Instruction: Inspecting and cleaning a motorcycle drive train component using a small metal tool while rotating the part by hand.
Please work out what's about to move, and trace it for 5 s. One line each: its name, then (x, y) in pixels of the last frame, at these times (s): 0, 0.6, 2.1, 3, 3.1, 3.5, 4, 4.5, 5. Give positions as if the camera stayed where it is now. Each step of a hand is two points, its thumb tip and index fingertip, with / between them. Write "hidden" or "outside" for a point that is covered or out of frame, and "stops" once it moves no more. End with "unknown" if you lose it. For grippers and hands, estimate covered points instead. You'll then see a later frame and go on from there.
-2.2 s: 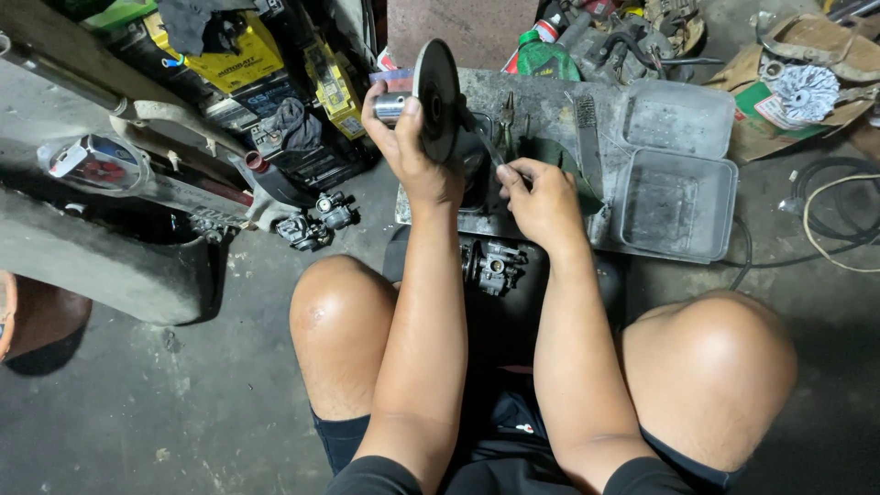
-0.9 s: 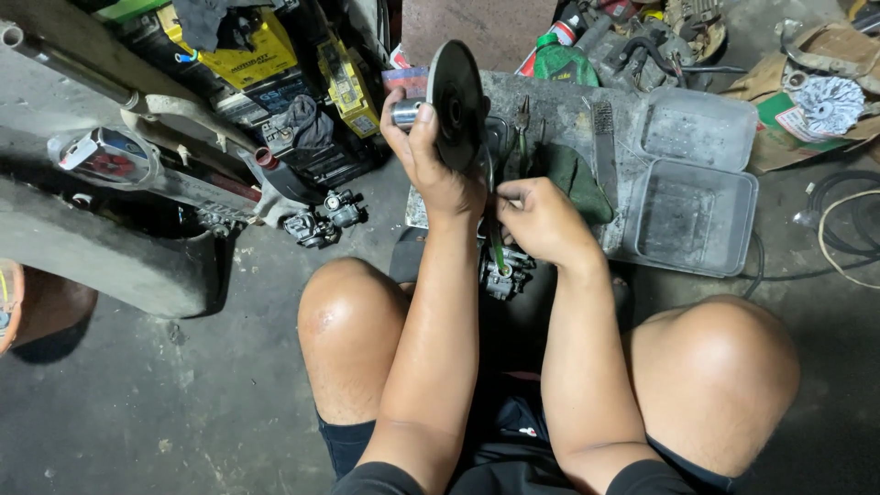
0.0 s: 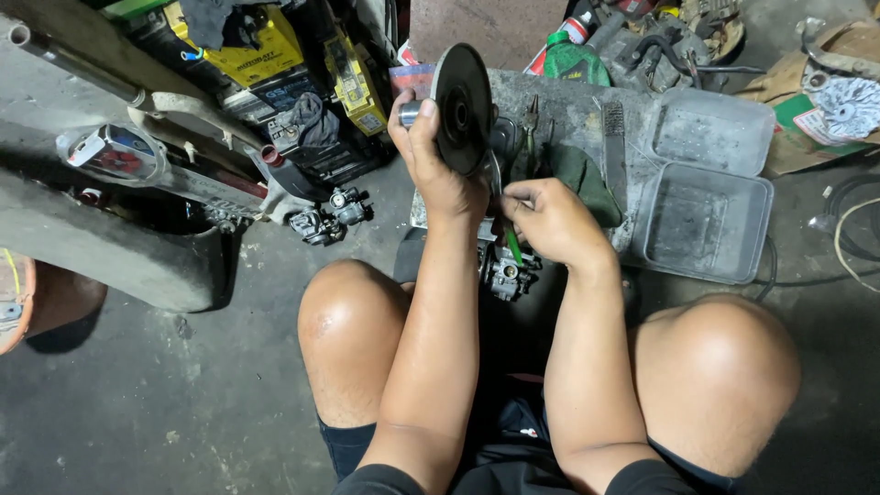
metal pulley disc with shaft: (459, 110) (477, 107) (473, 104) (520, 128) (524, 129) (515, 127) (506, 124) (502, 122) (498, 123)
green-handled toothbrush: (499, 199) (512, 162) (513, 183) (550, 174) (547, 182) (532, 185) hidden hidden hidden
left hand: (425, 117)/(413, 87) (439, 107)/(436, 82) (424, 95)/(430, 75) (534, 162)/(471, 62) (536, 165)/(475, 64) (528, 159)/(463, 61) (521, 156)/(452, 63) (513, 154)/(445, 65) (510, 152)/(440, 66)
right hand: (508, 209)/(501, 209) (514, 177)/(519, 173) (523, 195)/(517, 219) (563, 189)/(565, 169) (554, 190)/(555, 171) (537, 191)/(533, 183) (530, 190)/(529, 185) stops

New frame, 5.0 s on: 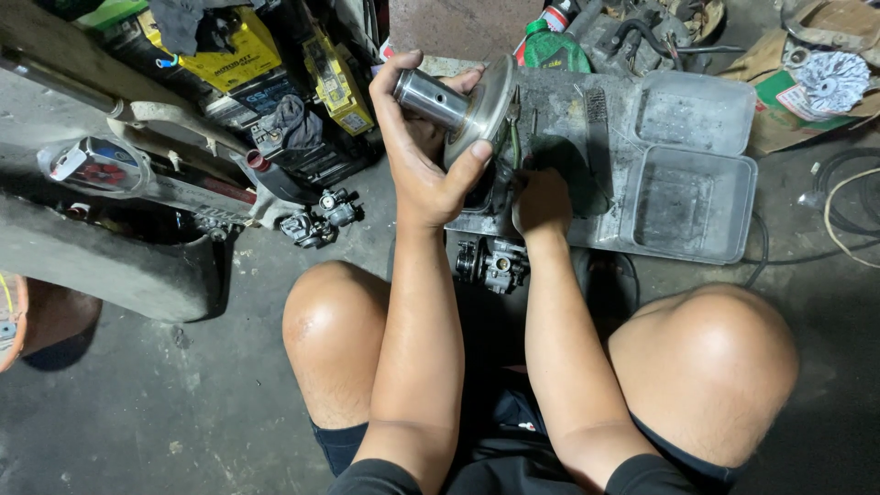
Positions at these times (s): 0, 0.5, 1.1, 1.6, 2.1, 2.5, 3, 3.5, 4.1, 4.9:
metal pulley disc with shaft: (473, 114) (434, 100) (411, 102) (411, 101) (409, 100) (415, 104) (437, 108) stops
green-handled toothbrush: hidden (532, 149) (492, 157) (498, 156) (495, 165) (476, 176) (505, 143) (494, 155) (495, 154) (491, 162)
left hand: (486, 143)/(412, 59) (402, 122)/(381, 63) (360, 109)/(379, 69) (352, 102)/(372, 74) (348, 104)/(371, 74) (356, 111)/(393, 66) (379, 103)/(422, 69) (373, 103)/(414, 65) (373, 103)/(418, 64) (383, 100)/(423, 66)
right hand: (517, 181)/(516, 176) (537, 158)/(537, 143) (506, 178)/(502, 155) (511, 173)/(500, 160) (512, 181)/(500, 170) (494, 198)/(486, 178) (518, 167)/(518, 146) (512, 176)/(502, 154) (514, 181)/(508, 159) (508, 180)/(497, 160)

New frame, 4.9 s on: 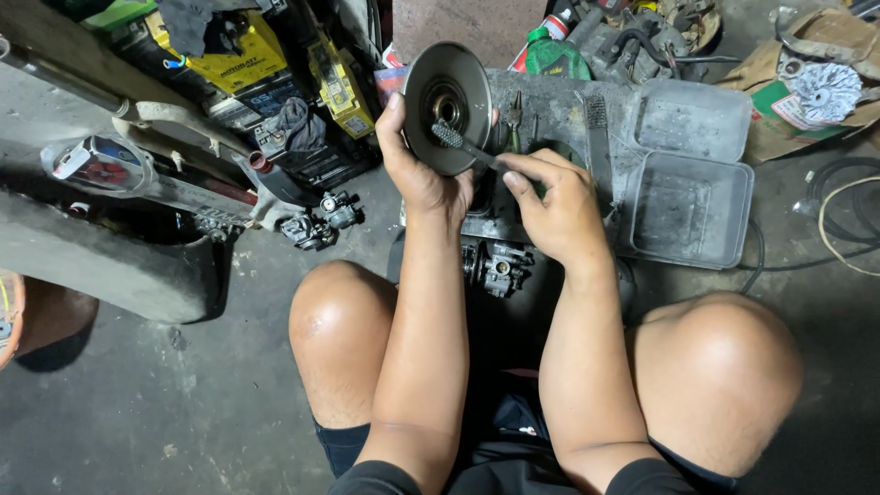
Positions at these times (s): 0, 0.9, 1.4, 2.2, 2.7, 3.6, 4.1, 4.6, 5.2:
metal pulley disc with shaft: (445, 109) (464, 117) (446, 108) (448, 109) (435, 112) (439, 114) (438, 113) (430, 112) (438, 114)
green-handled toothbrush: (495, 164) (503, 146) (516, 160) (503, 182) (510, 163) (495, 165) (487, 155) (470, 199) (480, 192)
left hand: (392, 103)/(430, 71) (414, 105)/(449, 80) (422, 115)/(397, 75) (427, 137)/(387, 63) (397, 135)/(384, 71) (399, 129)/(392, 85) (397, 125)/(392, 82) (379, 127)/(392, 75) (382, 127)/(413, 77)
right hand: (512, 181)/(501, 161) (515, 166)/(513, 145) (525, 176)/(521, 167) (524, 201)/(520, 189) (525, 180)/(520, 165) (504, 187)/(500, 175) (495, 177)/(498, 158) (487, 221)/(477, 225) (496, 213)/(482, 205)

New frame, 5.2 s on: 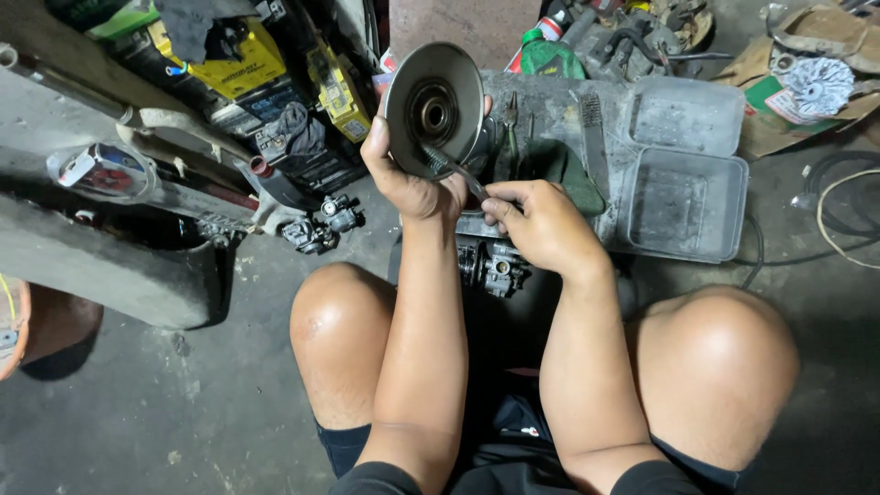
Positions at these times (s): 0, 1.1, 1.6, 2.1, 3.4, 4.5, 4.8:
metal pulley disc with shaft: (433, 111) (436, 112) (435, 110) (474, 113) (427, 104) (423, 113) (430, 115)
green-handled toothbrush: (477, 190) (499, 178) (537, 140) hidden (534, 141) (502, 168) (482, 185)
left hand: (378, 125)/(407, 75) (382, 124)/(412, 72) (413, 132)/(379, 77) (498, 142)/(422, 58) (377, 121)/(383, 69) (366, 119)/(384, 81) (375, 124)/(409, 76)
right hand: (494, 210)/(479, 203) (511, 198)/(504, 185) (547, 159)/(541, 152) (522, 169)/(524, 169) (539, 151)/(542, 141) (515, 180)/(511, 174) (493, 206)/(494, 192)

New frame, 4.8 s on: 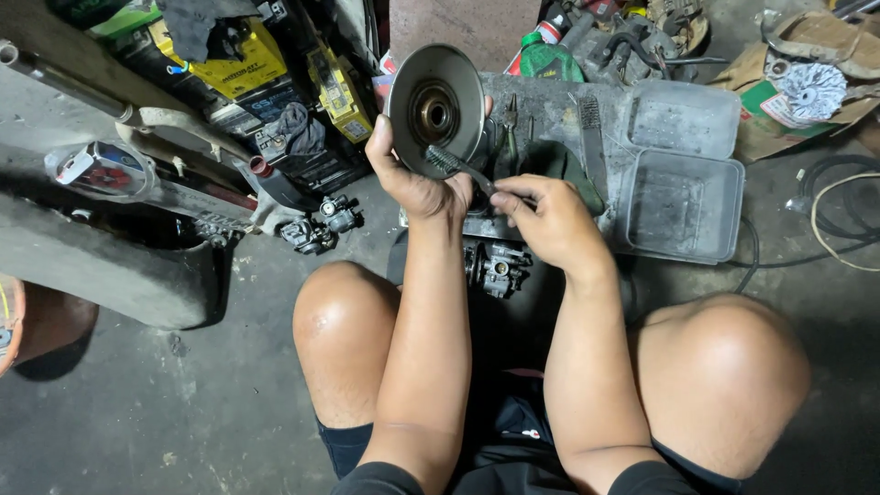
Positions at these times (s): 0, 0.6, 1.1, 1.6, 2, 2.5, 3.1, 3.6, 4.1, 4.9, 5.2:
metal pulley disc with shaft: (435, 113) (433, 105) (443, 110) (438, 108) (455, 108) stops
green-handled toothbrush: (485, 184) (498, 177) (489, 200) (486, 201) (496, 194) (493, 190) (495, 184) (510, 149) (502, 177) (497, 205) (491, 201)
left hand: (380, 121)/(414, 74) (409, 129)/(373, 78) (434, 134)/(380, 82) (429, 133)/(376, 81) (435, 131)/(394, 77) (419, 133)/(396, 80) (411, 124)/(403, 78) (403, 121)/(412, 80) (408, 127)/(393, 80) (422, 138)/(383, 78) (431, 140)/(390, 80)
right hand: (497, 205)/(498, 191) (505, 198)/(499, 195) (496, 215)/(495, 225) (490, 220)/(497, 232) (500, 195)/(503, 203) (496, 205)/(502, 218) (496, 203)/(498, 213) (515, 172)/(499, 171) (501, 192)/(498, 202) (493, 219)/(498, 230) (491, 220)/(494, 230)

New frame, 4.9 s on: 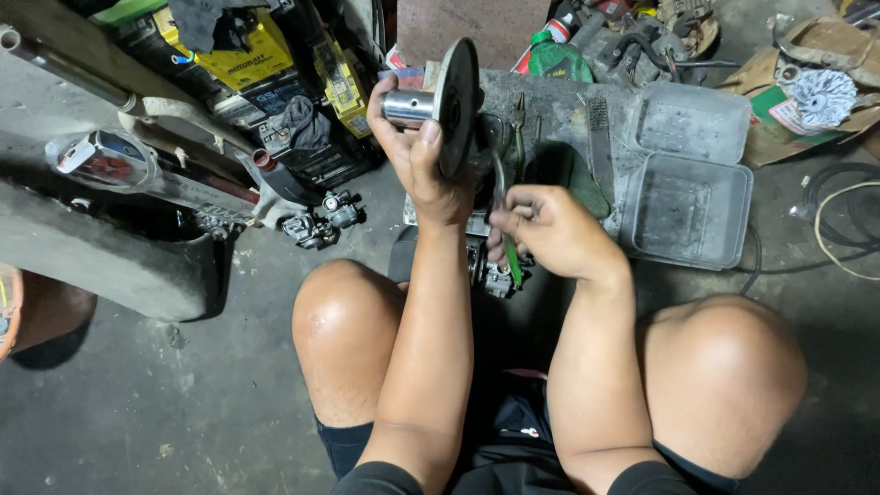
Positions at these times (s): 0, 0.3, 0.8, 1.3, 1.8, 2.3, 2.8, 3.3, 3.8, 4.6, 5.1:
metal pulley disc with shaft: (452, 109) (458, 110) (457, 109) (455, 109) (479, 118) (473, 119) (473, 118) (477, 121) (481, 121) (461, 119) (462, 117)
green-handled toothbrush: (502, 206) (495, 202) (503, 177) (510, 170) (502, 169) (500, 189) (508, 181) (499, 188) (509, 180) stops
left hand: (430, 137)/(390, 75) (439, 139)/(397, 77) (430, 130)/(403, 74) (408, 111)/(410, 76) (441, 118)/(442, 84) (430, 120)/(436, 85) (424, 116)/(442, 85) (426, 115)/(449, 85) (431, 106)/(444, 84) (415, 104)/(420, 87) (419, 122)/(420, 86)
right hand: (497, 221)/(502, 232) (495, 221)/(498, 232) (501, 201)/(508, 203) (510, 190)/(508, 194) (498, 193)/(496, 194) (504, 210)/(501, 215) (508, 204)/(505, 210) (495, 210)/(490, 212) (511, 194)/(508, 209) (513, 195)/(507, 210) (510, 202)/(509, 215)

